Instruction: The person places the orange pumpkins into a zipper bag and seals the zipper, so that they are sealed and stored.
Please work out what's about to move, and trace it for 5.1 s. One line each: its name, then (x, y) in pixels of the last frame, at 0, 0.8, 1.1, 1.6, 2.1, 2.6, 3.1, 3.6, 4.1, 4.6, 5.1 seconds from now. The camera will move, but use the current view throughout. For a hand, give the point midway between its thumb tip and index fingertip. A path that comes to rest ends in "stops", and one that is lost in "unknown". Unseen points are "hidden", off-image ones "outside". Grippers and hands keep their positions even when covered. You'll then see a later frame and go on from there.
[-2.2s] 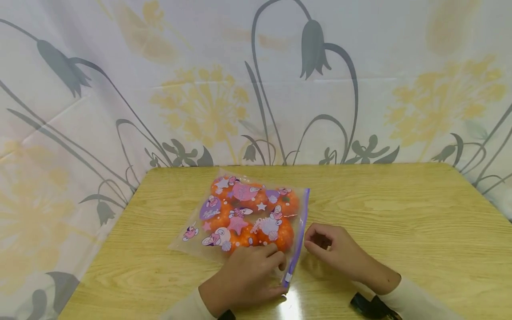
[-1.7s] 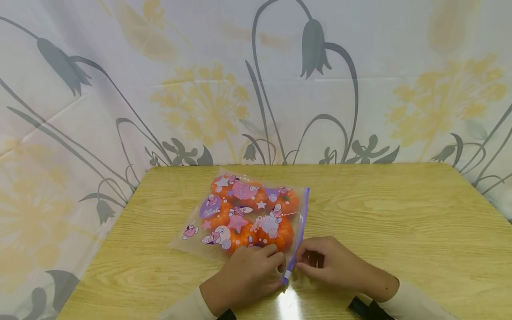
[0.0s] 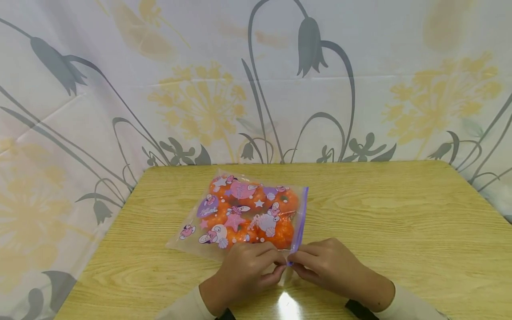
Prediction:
printed zipper bag of orange pumpkins: (242, 216) (242, 215) (242, 214) (242, 216) (245, 218) (247, 219) (247, 219) (247, 220) (254, 221) (260, 222) (256, 219)
right hand: (290, 263) (293, 256) (293, 253) (298, 246) (302, 240) (304, 235) (303, 232) (299, 238) (308, 227) (316, 220) (313, 215)

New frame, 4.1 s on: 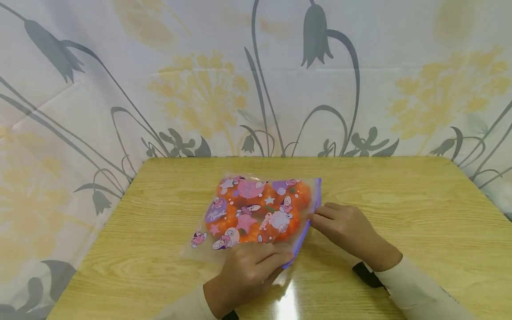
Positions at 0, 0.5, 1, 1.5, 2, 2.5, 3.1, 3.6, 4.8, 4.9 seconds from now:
printed zipper bag of orange pumpkins: (254, 214) (260, 215) (257, 212) (255, 212) (254, 211) (254, 211) (250, 218) (248, 222) stops
left hand: (293, 257) (295, 260) (290, 257) (290, 257) (290, 254) (292, 253) (300, 266) (302, 276) stops
right hand: (309, 221) (317, 214) (314, 209) (313, 204) (308, 200) (312, 208) (306, 205) (304, 202) (300, 197) (300, 197)

